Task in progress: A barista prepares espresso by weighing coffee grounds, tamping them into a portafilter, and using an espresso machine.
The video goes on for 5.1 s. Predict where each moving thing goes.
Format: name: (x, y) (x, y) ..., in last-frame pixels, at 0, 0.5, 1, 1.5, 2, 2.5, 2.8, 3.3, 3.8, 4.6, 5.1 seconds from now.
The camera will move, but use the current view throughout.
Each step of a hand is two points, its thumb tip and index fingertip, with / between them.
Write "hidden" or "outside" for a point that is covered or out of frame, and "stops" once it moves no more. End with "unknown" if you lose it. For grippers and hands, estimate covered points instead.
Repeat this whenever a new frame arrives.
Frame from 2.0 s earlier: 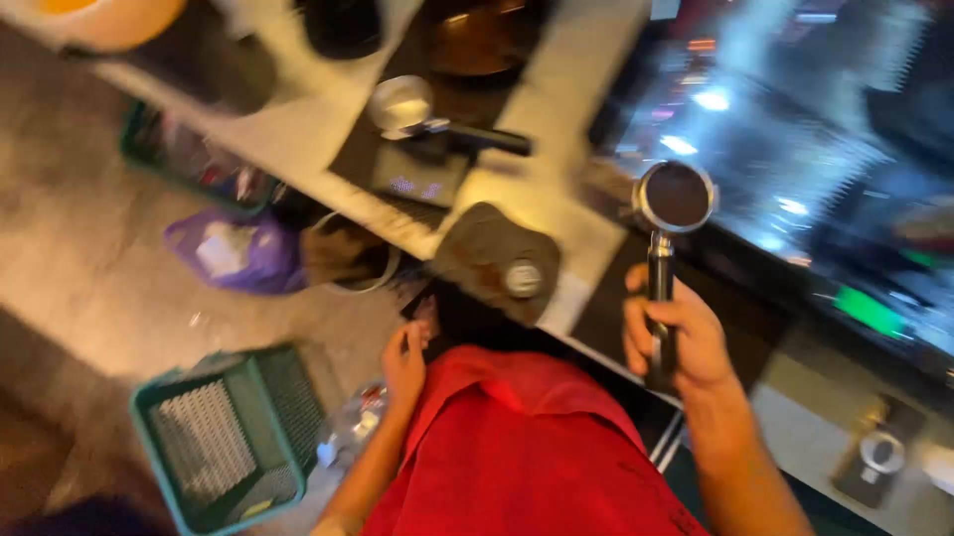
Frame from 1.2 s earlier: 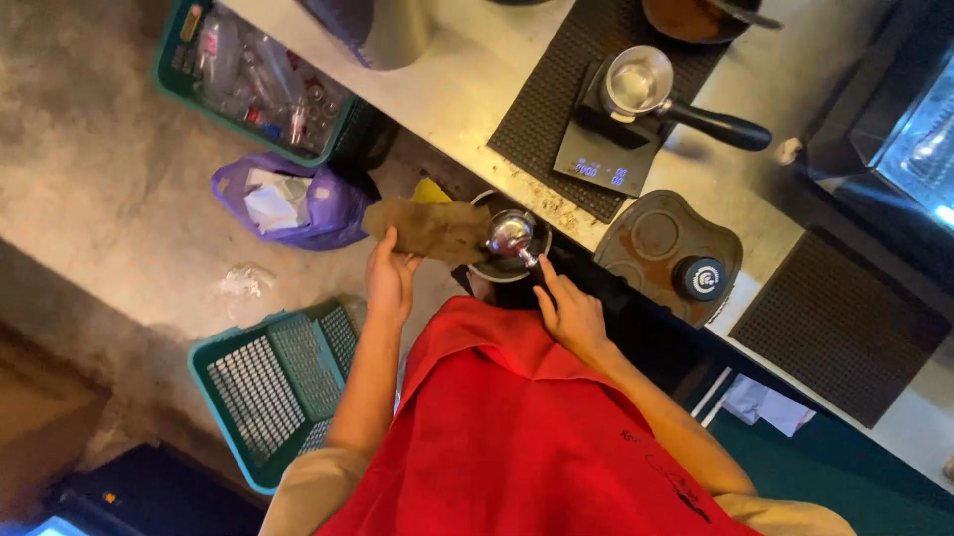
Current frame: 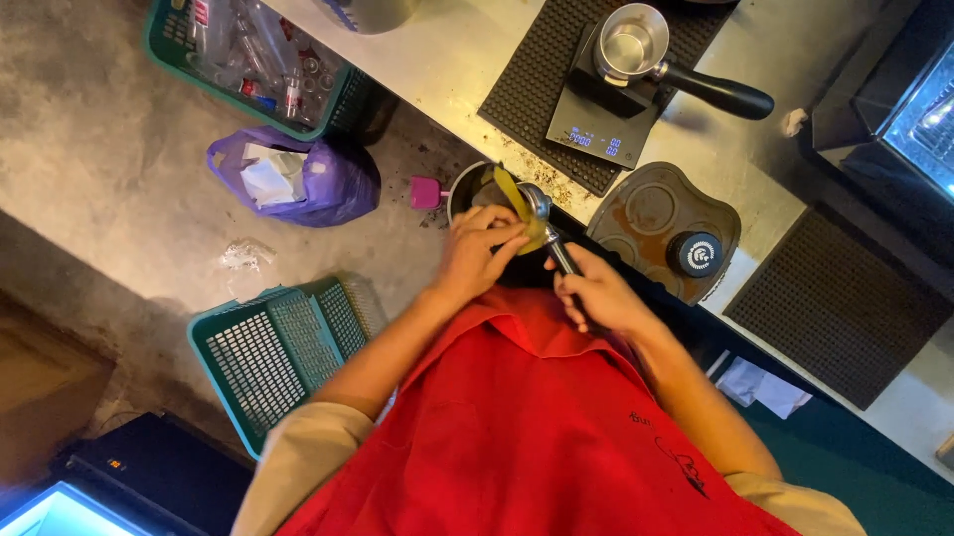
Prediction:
spouted portafilter with black handle: (552, 238) (551, 238) (552, 235) (546, 240) (528, 240) (558, 260) (659, 295) (826, 293) (835, 281) (852, 259) (852, 259)
brown cleaning cloth: (514, 205) (512, 199) (498, 197) (510, 206) (452, 221) (490, 210) stops
left hand: (527, 240)/(531, 230) (491, 258)/(527, 205) (485, 217)/(498, 179) (498, 250)/(524, 229) (438, 211)/(411, 196) (500, 226)/(487, 199) (681, 275)/(688, 219) (789, 318)/(796, 303) (676, 217)/(682, 204) (530, 89)/(538, 83) (543, 57)/(539, 28)
right hand: (562, 289)/(549, 270) (565, 285)/(549, 271) (569, 274)/(546, 262) (558, 273)/(542, 267) (543, 268)/(536, 232) (575, 296)/(555, 283) (673, 327)/(653, 319) (818, 313)/(859, 297) outside outside outside

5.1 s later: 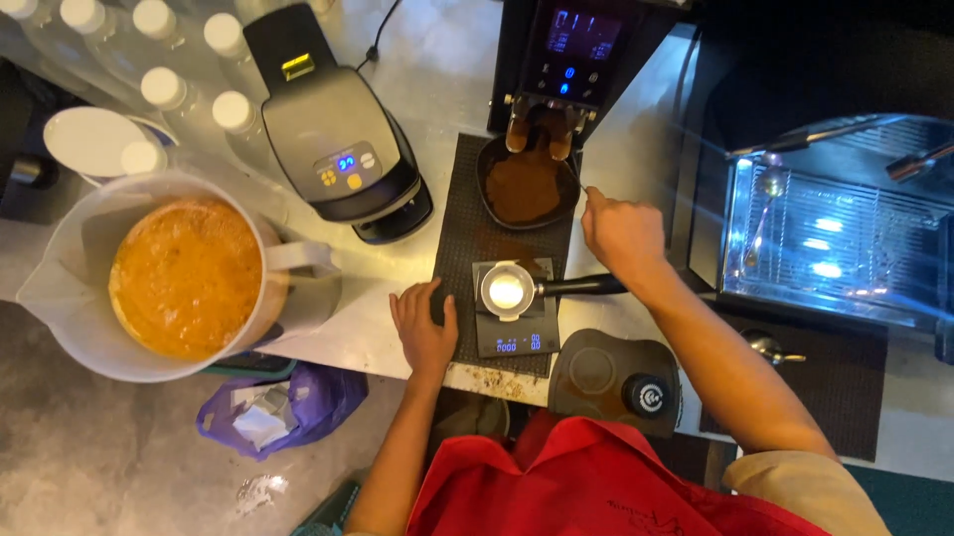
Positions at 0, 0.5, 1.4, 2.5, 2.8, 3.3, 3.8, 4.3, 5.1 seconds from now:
metal spoon: (575, 176) (558, 176) (560, 199) (575, 174) (579, 191) (560, 204) (561, 250) (598, 227) (557, 205)
right hand: (595, 211)/(588, 194) (589, 202)/(584, 190) (598, 201)/(587, 202) (593, 191)/(591, 181) (597, 201)/(590, 193) (588, 206)/(578, 208) (631, 261)/(612, 261) (652, 256)/(637, 243) (601, 210)/(590, 210)

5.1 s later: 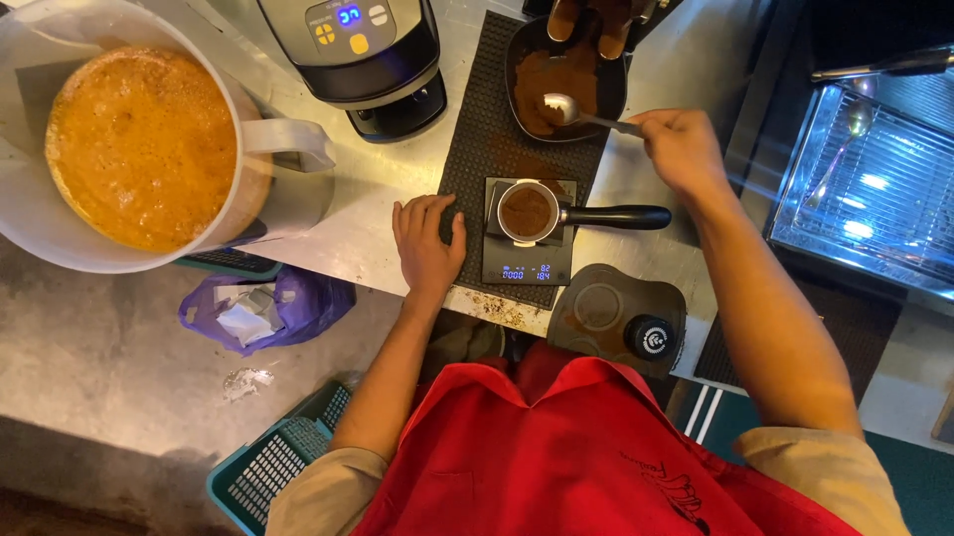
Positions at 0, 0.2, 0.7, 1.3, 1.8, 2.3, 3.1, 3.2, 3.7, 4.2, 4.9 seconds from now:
second portafilter with black handle: (568, 214) (568, 214) (568, 214) (568, 214) (568, 214) (568, 214) (587, 232) (617, 277) (571, 391) (574, 391) (583, 385)
metal spoon: (593, 119) (606, 128) (598, 124) (589, 121) (597, 117) (596, 108) (594, 95) stops
round black coffee distributor: (650, 338) (650, 338) (650, 338) (650, 338) (650, 338) (650, 338) (650, 338) (650, 338) (650, 338) (650, 338) (654, 359)
metal dosing ring: (526, 210) (526, 210) (526, 210) (526, 210) (526, 210) (526, 210) (547, 216) (583, 250) (582, 359) (591, 372) (627, 307)
left hand: (460, 214)/(452, 201) (459, 213)/(453, 201) (457, 215)/(454, 201) (457, 215)/(454, 201) (456, 217)/(454, 201) (460, 214)/(453, 202) (457, 216)/(447, 204) (454, 216)/(448, 207) (565, 375)/(567, 346) (579, 408)/(623, 352) (631, 387)/(671, 339)
right hand: (643, 132)/(628, 130) (665, 143)/(652, 140) (682, 241)/(659, 217) (640, 133)/(619, 134) (651, 126)/(634, 124) (679, 227)/(659, 217) (599, 230)/(612, 258) (633, 279)/(631, 310) (568, 408)/(547, 419) (577, 405)/(558, 418) (593, 407)/(577, 417)

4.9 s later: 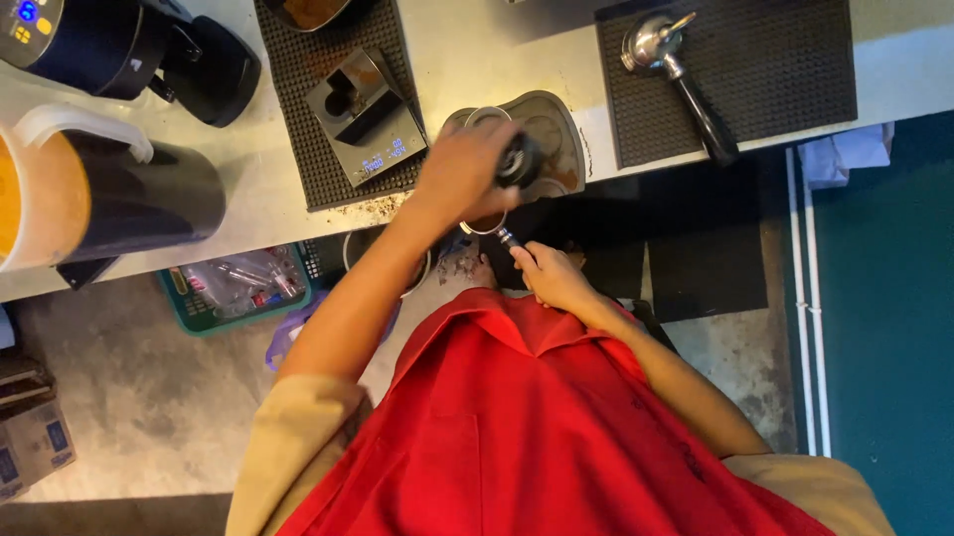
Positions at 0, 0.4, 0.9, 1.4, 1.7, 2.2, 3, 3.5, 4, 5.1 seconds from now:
second portafilter with black handle: (504, 235) (505, 236) (507, 235) (507, 236) (507, 236) (507, 234) (496, 221) (316, 155) (197, 88) (264, 139)
round black coffee distributor: (516, 161) (469, 211) (459, 208) (476, 211) (483, 212) (484, 206) (561, 151) stops
left hand: (514, 202)/(523, 131) (468, 243)/(471, 185) (463, 243)/(463, 183) (479, 243)/(477, 187) (484, 247)/(489, 247) (486, 236)/(489, 188) (582, 221)/(589, 193) (287, 226)/(252, 205) (335, 190)/(304, 159) (299, 196)/(270, 175)
right hand: (517, 249)/(518, 269) (519, 251)/(521, 268) (521, 249)/(521, 269) (520, 248)/(523, 268) (520, 249)/(523, 269) (522, 247)/(522, 268) (534, 249)/(545, 274) (327, 164)/(342, 191) (178, 97)/(209, 118) (266, 152)/(305, 172)

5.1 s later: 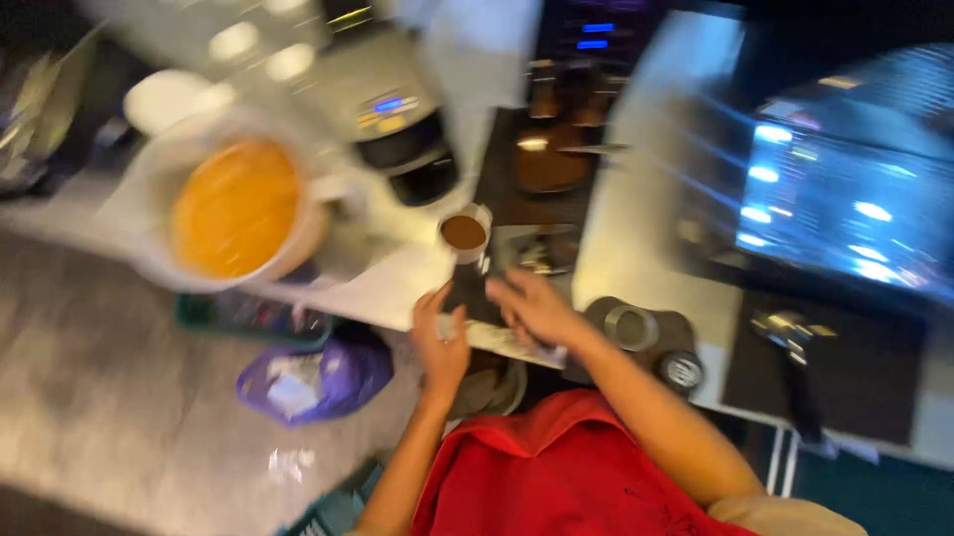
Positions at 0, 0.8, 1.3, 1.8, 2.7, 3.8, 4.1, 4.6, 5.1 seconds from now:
spouted portafilter with black handle: (794, 362) (794, 362) (794, 362) (794, 362) (794, 362) (794, 362) (794, 362) (798, 352) (681, 360)
second portafilter with black handle: (484, 268) outside outside outside outside outside outside hidden hidden
metal dosing ring: (630, 328) (630, 328) (630, 328) (630, 328) (630, 328) (630, 328) (630, 328) (640, 327) (666, 328)
left hand: (461, 308)/(450, 283) outside outside outside outside outside outside/(927, 438) (651, 361)/(664, 313) (687, 359)/(702, 308)
right hand: (486, 282)/(502, 308) outside outside outside outside outside outside (793, 380)/(816, 381) (697, 362)/(698, 406)

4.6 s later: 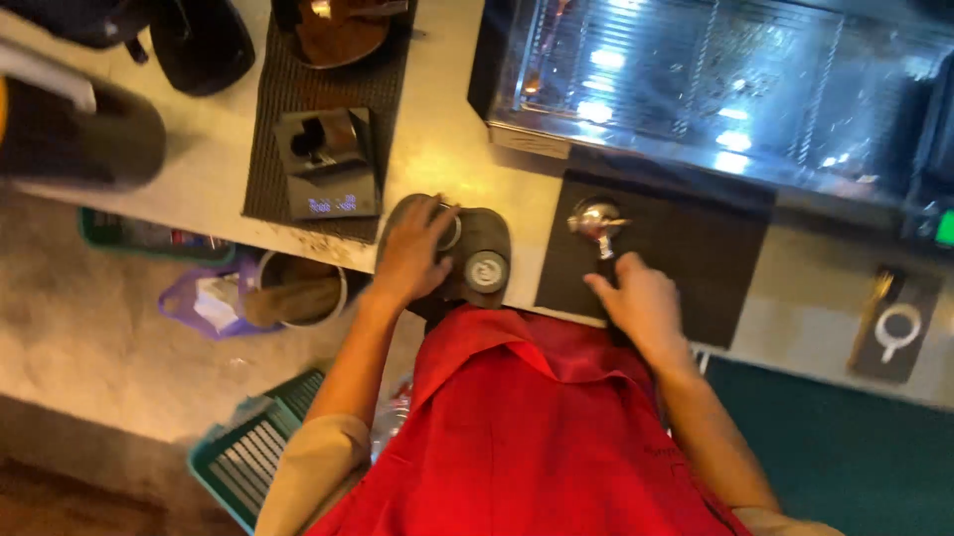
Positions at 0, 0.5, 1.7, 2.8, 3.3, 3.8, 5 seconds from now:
spouted portafilter with black handle: (605, 250) (446, 257) (325, 136) stops
metal spoon: (362, 10) (362, 10) (362, 10) (361, 22) (352, 30) hidden hidden
metal dosing ring: (441, 226) (402, 218) (288, 140) stops
left hand: (444, 262)/(457, 210) (427, 254)/(431, 195) (292, 182)/(281, 116) (262, 177)/(241, 153) (259, 177)/(243, 153) (269, 178)/(257, 156) (679, 258)/(677, 216)
right hand: (590, 279)/(621, 280) (459, 259)/(457, 304) (337, 149)/(348, 132) (394, 27)/(403, 35) (368, 45)/(378, 46) (380, 33)/(391, 31) (678, 273)/(700, 235)

